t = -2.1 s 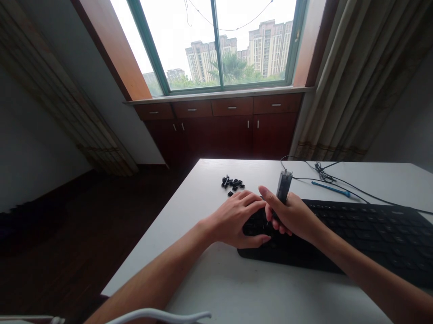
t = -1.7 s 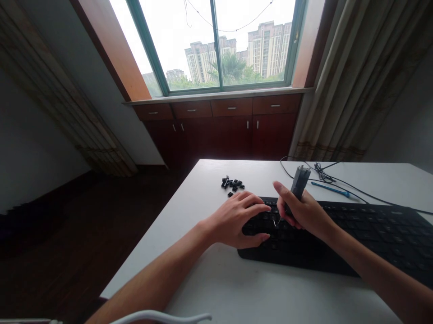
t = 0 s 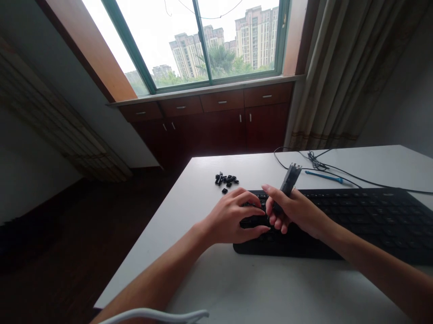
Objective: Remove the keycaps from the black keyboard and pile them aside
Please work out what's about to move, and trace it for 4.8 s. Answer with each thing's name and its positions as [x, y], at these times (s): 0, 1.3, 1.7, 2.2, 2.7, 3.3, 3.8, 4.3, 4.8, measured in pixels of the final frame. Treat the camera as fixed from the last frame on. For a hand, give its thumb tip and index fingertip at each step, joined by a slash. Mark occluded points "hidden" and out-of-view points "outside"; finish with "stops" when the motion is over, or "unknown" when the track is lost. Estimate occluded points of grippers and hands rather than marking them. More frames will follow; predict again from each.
gray wire keycap puller: [286, 186] [291, 190] [292, 191] [300, 190] [302, 190] [298, 197] [292, 191] [282, 192] [281, 195]
black keycap: hidden hidden hidden hidden [259, 207] [224, 181] hidden hidden hidden
left hand: [268, 229]/[267, 216] [270, 224]/[280, 202] [271, 223]/[280, 199] [273, 223]/[276, 205] [263, 219]/[263, 213] [226, 184]/[225, 182] [256, 224]/[256, 213] [256, 223]/[258, 216] [255, 223]/[258, 218]
right hand: [261, 186]/[267, 214] [266, 195]/[270, 216] [268, 194]/[273, 218] [273, 186]/[279, 214] [276, 182]/[273, 206] [268, 186]/[266, 199] [265, 186]/[269, 214] [259, 190]/[266, 218] [256, 196]/[265, 219]

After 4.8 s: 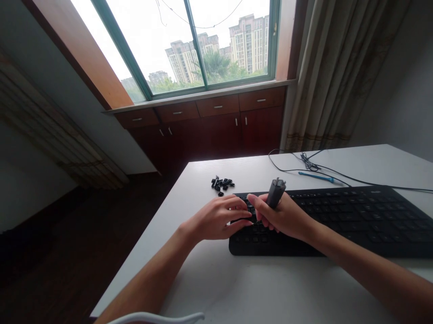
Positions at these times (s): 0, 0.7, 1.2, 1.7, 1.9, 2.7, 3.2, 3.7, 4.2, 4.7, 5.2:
gray wire keycap puller: [273, 196] [276, 198] [272, 199] [273, 197] [274, 198] [294, 192] [294, 195] [291, 198] [289, 193] [290, 188] [287, 191]
black keycap: hidden hidden hidden hidden hidden [256, 207] [247, 215] [204, 183] [213, 182] [213, 182] hidden
left hand: [250, 224]/[253, 219] [256, 225]/[256, 218] [254, 223]/[263, 214] [257, 218]/[268, 196] [259, 219]/[268, 198] [256, 228]/[257, 206] [246, 220]/[249, 215] [207, 184]/[209, 180] [211, 185]/[215, 177] [209, 183]/[215, 176] [237, 196]/[240, 191]
right hand: [249, 198]/[259, 220] [248, 203]/[257, 219] [247, 205]/[257, 220] [251, 197]/[261, 219] [252, 197]/[262, 219] [265, 185]/[273, 211] [263, 185]/[267, 208] [263, 184]/[260, 199] [265, 181]/[259, 197] [268, 177]/[261, 193] [267, 178]/[263, 195]

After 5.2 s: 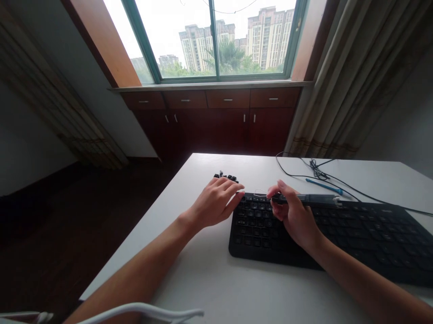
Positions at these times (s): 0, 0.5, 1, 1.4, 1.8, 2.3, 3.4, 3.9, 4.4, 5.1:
gray wire keycap puller: [299, 199] [301, 199] [301, 199] [292, 187] [295, 197] [299, 193] [295, 193] [297, 193] [304, 217] [313, 261]
left hand: [242, 196]/[245, 190] [244, 199]/[248, 193] [244, 199]/[249, 193] [253, 225]/[256, 193] [253, 217]/[257, 195] [256, 208]/[260, 201] [257, 210]/[260, 197] [260, 211]/[258, 200] [257, 218]/[260, 207] [246, 269]/[266, 204]
right hand: [279, 182]/[271, 198] [279, 181]/[271, 199] [278, 181]/[270, 199] [270, 175]/[265, 195] [269, 183]/[268, 206] [275, 179]/[266, 199] [275, 179]/[268, 204] [273, 180]/[266, 206] [281, 194]/[271, 210] [276, 248]/[271, 253]

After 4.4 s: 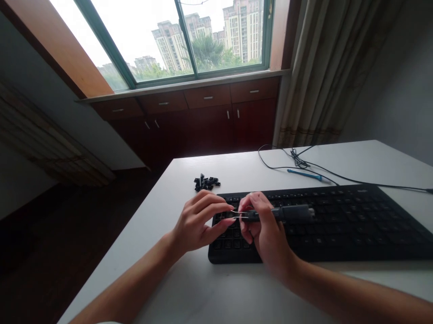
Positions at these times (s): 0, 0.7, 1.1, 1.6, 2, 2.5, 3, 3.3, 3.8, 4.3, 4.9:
gray wire keycap puller: [276, 214] [280, 263] [279, 259] [280, 259] [292, 269] [296, 230] [270, 180] [259, 180] [260, 187] stops
left hand: [233, 221]/[234, 210] [225, 277]/[242, 205] [208, 274]/[233, 195] [213, 273]/[233, 195] [219, 277]/[237, 195] [220, 279]/[239, 196] [224, 273]/[238, 193] [236, 247]/[240, 197] [229, 215]/[239, 204] [235, 219]/[239, 209] [235, 219]/[239, 215]
right hand: [252, 194]/[244, 211] [239, 257]/[240, 260] [246, 245]/[243, 256] [245, 258]/[247, 267] [257, 264]/[251, 275] [262, 211]/[252, 225] [242, 173]/[245, 198] [234, 175]/[240, 202] [235, 185]/[242, 209] [232, 190]/[239, 209] [232, 188]/[240, 209]

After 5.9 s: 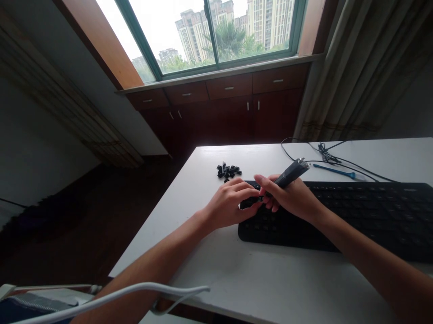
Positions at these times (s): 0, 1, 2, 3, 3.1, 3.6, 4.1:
gray wire keycap puller: [286, 178] [279, 183] [274, 184] [282, 182] [286, 182] [282, 173] [279, 174]
left hand: [259, 204]/[264, 197] [270, 202]/[285, 185] [270, 205]/[281, 202] [266, 207]/[280, 181] [269, 203]/[281, 183] [260, 207]/[267, 195] [257, 203]/[265, 201]
right hand: [256, 178]/[261, 197] [259, 184]/[261, 195] [253, 185]/[269, 206] [260, 178]/[265, 197] [262, 177]/[268, 197] [265, 175]/[278, 197] [258, 179]/[271, 205]

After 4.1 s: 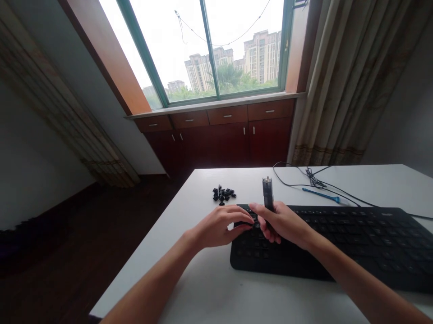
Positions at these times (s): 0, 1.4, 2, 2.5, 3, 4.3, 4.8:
gray wire keycap puller: [269, 200] [265, 207] [263, 206] [267, 209] [280, 201] [286, 203] [286, 203]
black keycap: hidden hidden hidden hidden [254, 215] [232, 195] hidden
left hand: [250, 228]/[257, 226] [253, 230]/[255, 224] [255, 228]/[260, 242] [257, 233]/[264, 240] [261, 230]/[262, 207] [232, 199]/[237, 197] [233, 205]/[240, 205]
right hand: [250, 204]/[263, 230] [248, 212]/[259, 236] [247, 211]/[260, 237] [250, 211]/[260, 237] [259, 198]/[267, 222] [264, 193]/[263, 210] [263, 193]/[263, 211]

